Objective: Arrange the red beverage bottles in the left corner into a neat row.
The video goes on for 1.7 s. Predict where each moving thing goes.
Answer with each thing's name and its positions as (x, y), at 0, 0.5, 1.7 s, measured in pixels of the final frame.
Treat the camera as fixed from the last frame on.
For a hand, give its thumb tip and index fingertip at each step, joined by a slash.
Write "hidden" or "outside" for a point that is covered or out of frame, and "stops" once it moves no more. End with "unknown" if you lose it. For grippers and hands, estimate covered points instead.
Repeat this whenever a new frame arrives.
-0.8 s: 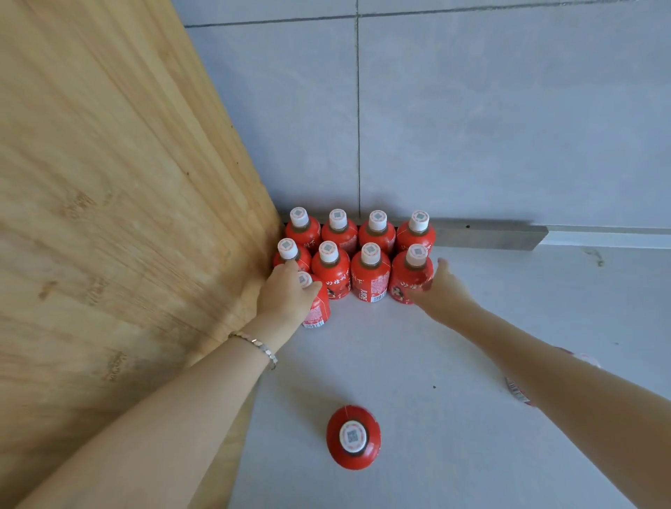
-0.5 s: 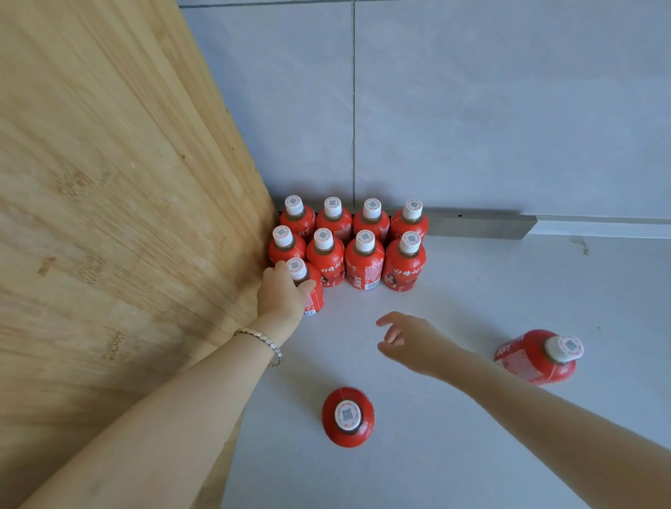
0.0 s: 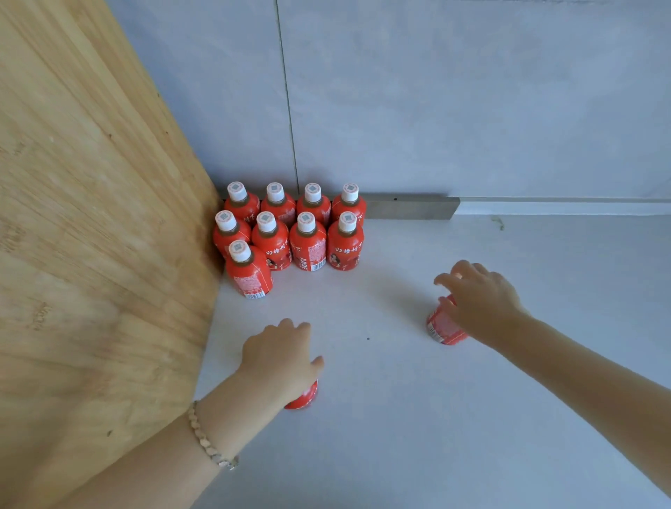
red beverage bottle with white cap: (300, 390) (294, 329) (294, 274)
red beverage bottle with white cap: (451, 320) (430, 322) (323, 269)
left hand: (320, 348)/(304, 333) (304, 312)/(292, 305) (290, 273)/(289, 231)
right hand: (439, 291)/(432, 275) (433, 314)/(434, 298) (318, 271)/(328, 245)

